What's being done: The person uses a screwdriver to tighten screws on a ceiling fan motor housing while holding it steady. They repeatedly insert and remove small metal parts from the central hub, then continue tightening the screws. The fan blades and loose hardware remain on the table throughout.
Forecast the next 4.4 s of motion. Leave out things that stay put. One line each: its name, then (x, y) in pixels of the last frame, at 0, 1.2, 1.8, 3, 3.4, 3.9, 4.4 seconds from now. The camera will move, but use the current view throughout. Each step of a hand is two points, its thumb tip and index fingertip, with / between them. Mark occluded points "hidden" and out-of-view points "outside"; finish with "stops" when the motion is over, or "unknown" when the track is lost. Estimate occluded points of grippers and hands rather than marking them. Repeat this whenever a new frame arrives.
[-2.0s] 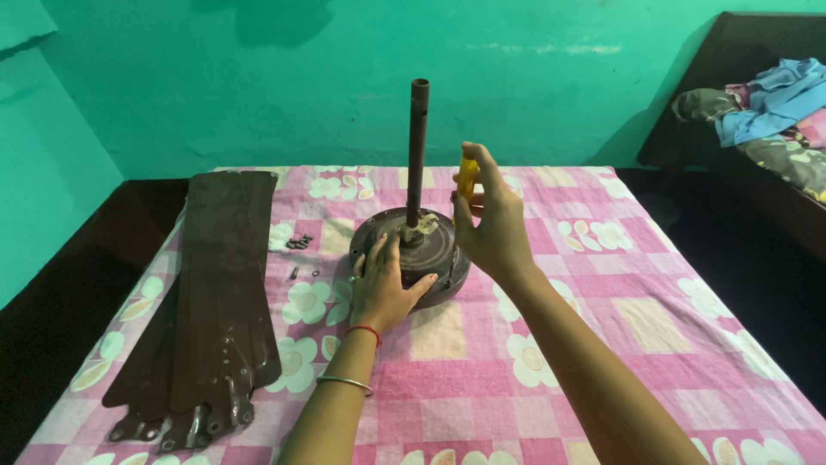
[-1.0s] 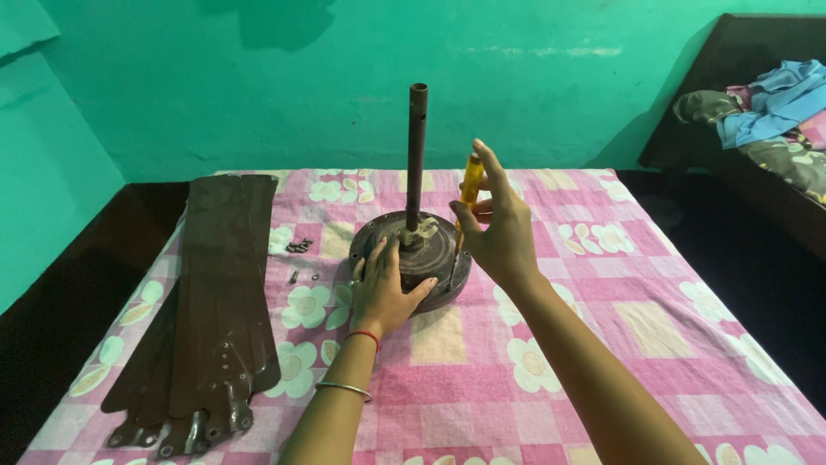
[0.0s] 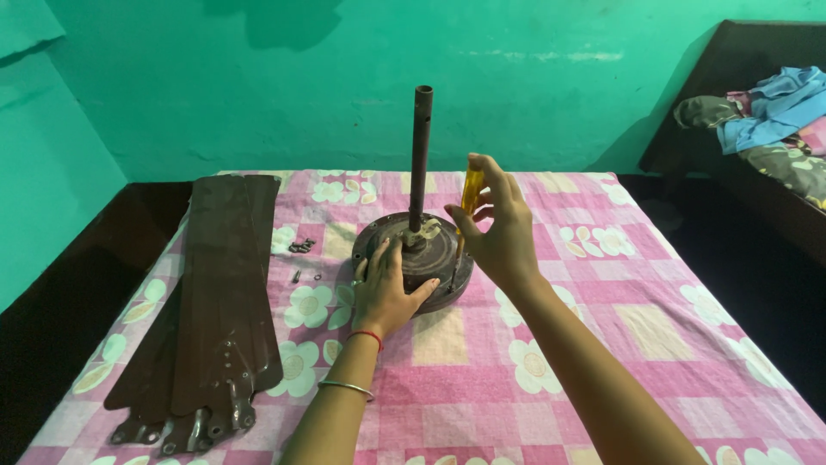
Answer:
right hand: (448, 208)/(473, 154) (455, 206)/(480, 159) (454, 206)/(483, 157) (452, 219)/(480, 157) (464, 215)/(482, 154) (462, 215)/(488, 153) (451, 220)/(481, 159)

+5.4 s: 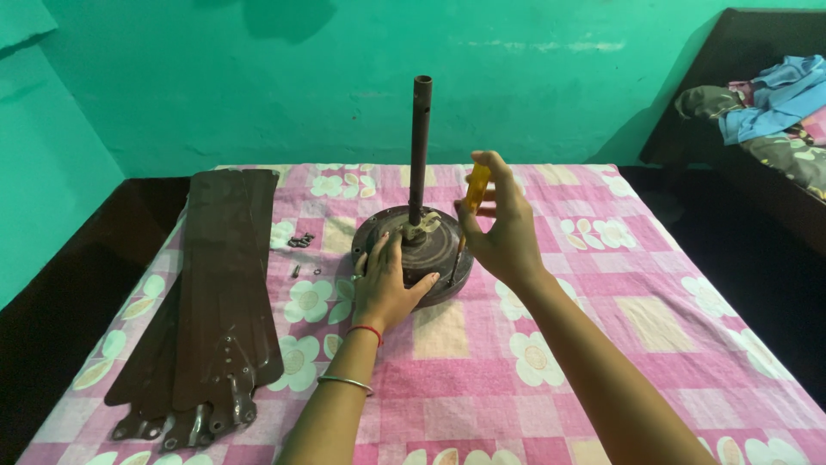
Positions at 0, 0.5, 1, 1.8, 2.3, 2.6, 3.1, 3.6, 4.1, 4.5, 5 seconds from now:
yellow-handled screwdriver: (472, 203) (461, 200) (460, 200) (472, 203) (472, 202) (472, 204) (464, 203) (457, 208) (482, 208) (483, 317) (487, 300)
right hand: (457, 203)/(479, 155) (460, 202)/(475, 144) (453, 201)/(471, 145) (465, 206)/(478, 153) (464, 205)/(499, 140) (460, 203)/(491, 155) (471, 209)/(488, 146) (460, 211)/(486, 148) (489, 225)/(481, 190) (489, 319)/(471, 313) (458, 279)/(451, 271)

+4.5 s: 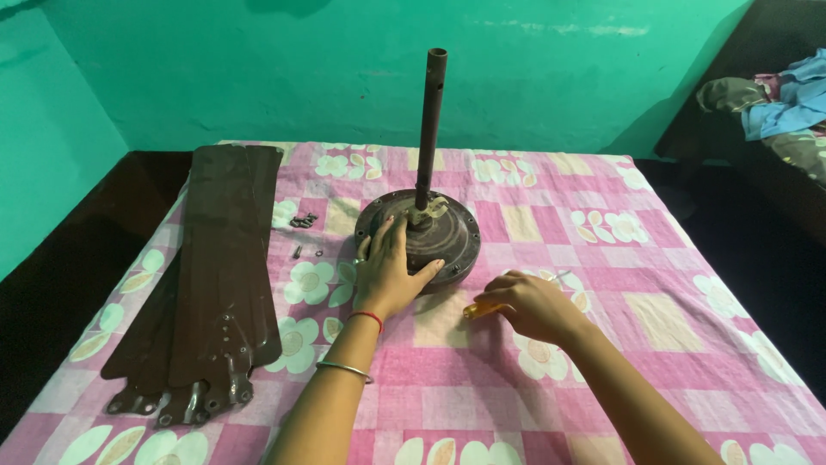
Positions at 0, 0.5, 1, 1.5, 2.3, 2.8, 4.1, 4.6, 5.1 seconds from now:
small metal screw: (458, 269) (455, 267) (454, 266) (465, 238) (425, 224) (423, 224) (421, 230) (421, 228) (405, 231)
small metal washer: hidden hidden hidden hidden hidden (417, 226) (408, 226) (358, 246) (316, 263)
left hand: (440, 264)/(402, 215) (439, 264)/(401, 213) (439, 264)/(402, 213) (438, 263)/(403, 213) (422, 234)/(424, 218) (423, 235)/(421, 216) (408, 224)/(415, 234) (327, 235)/(326, 237) (308, 251)/(305, 256)
right hand: (493, 309)/(475, 303) (463, 267)/(457, 259) (456, 265)/(454, 259) (467, 239)/(463, 234) (432, 230)/(424, 218) (432, 229)/(427, 219) (430, 234)/(427, 223) (428, 236)/(426, 226) (412, 237)/(411, 229)

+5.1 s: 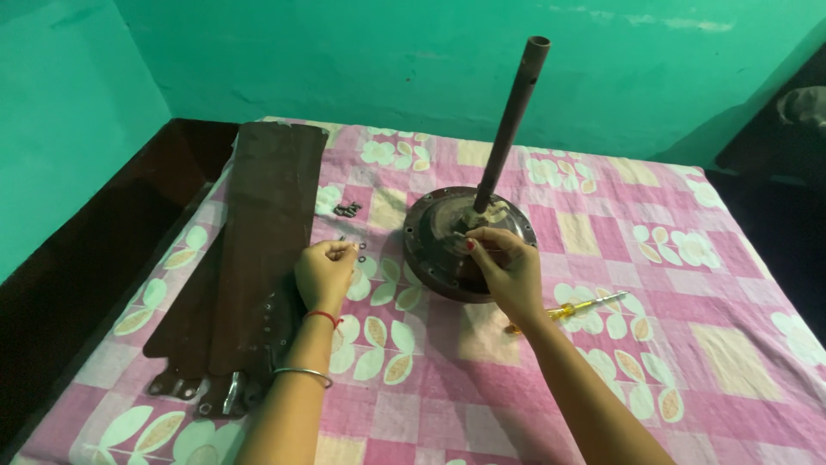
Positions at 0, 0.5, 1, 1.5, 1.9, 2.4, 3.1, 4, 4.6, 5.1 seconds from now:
small metal screw: (462, 236) (347, 246) (337, 256) (340, 255) stops
left hand: (355, 246)/(351, 250) (319, 235)/(319, 238) (312, 236)/(313, 239) (318, 229)/(330, 237) (406, 263)/(391, 241) (428, 266)/(412, 242) (421, 248)/(404, 229) (425, 254)/(409, 246) (413, 239)/(407, 239) (428, 255)/(406, 236)
right hand: (470, 243)/(468, 234) (348, 250)/(349, 238) (337, 256)/(336, 249) (463, 228)/(467, 219) (527, 243)/(532, 234) (527, 243)/(520, 243) (530, 256)/(521, 258) (530, 252)/(520, 263) (529, 286)/(521, 290) (529, 274)/(525, 276)

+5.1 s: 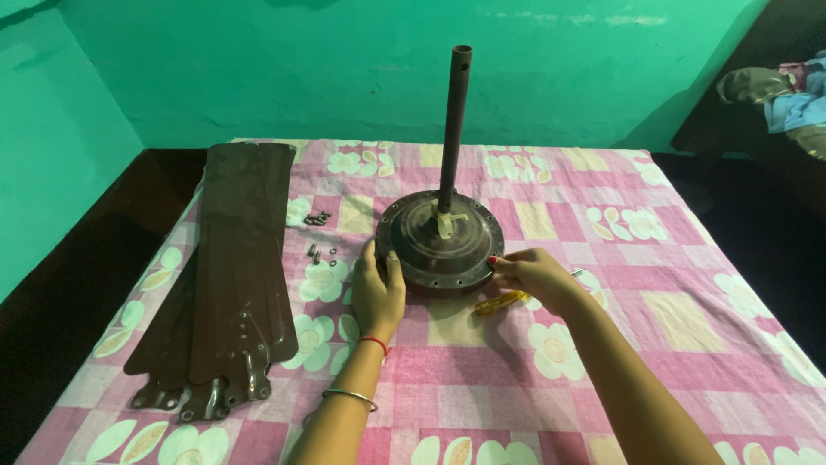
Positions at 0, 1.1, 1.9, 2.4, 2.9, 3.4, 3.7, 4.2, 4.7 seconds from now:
yellow-handled screwdriver: (516, 296) (554, 183) (533, 188) (528, 186) (527, 188) (520, 182) (523, 179) stops
left hand: (395, 253)/(373, 237) (397, 253)/(378, 242) (396, 254)/(379, 242) (397, 254)/(379, 242) (400, 253)/(373, 236) (434, 267)/(392, 233) (452, 260)/(400, 224) (471, 240)/(436, 206) (468, 242)/(431, 207)
right hand: (493, 261)/(491, 264) (568, 177)/(577, 134) (539, 178)/(564, 130) (538, 181)/(569, 113) (515, 172)/(549, 124) (515, 169)/(535, 114) (516, 165)/(535, 115) (515, 163)/(543, 108) (515, 162)/(548, 118)

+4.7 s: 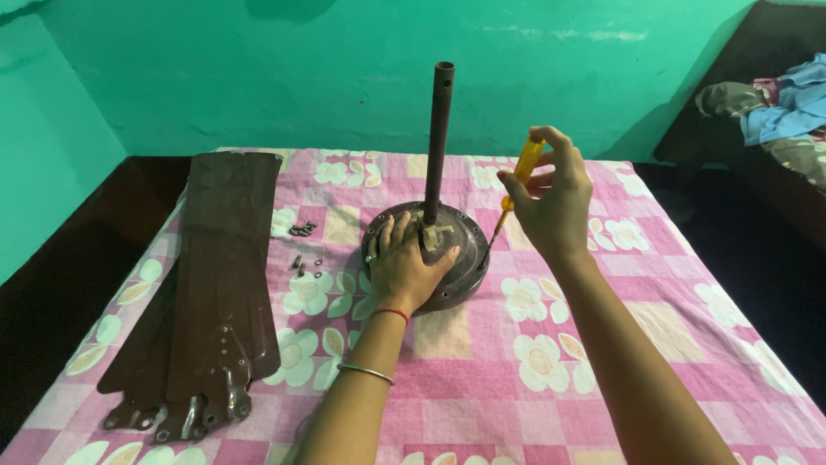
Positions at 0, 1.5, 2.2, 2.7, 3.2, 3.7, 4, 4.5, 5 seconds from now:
left hand: (456, 253)/(420, 218) (445, 239)/(430, 212) stops
right hand: (503, 175)/(535, 131) (510, 167)/(535, 128) (494, 169)/(524, 125) (499, 168)/(534, 131) (492, 181)/(510, 133) (505, 177)/(523, 124) (499, 175)/(533, 131) (503, 171)/(534, 132) (507, 176)/(525, 120)

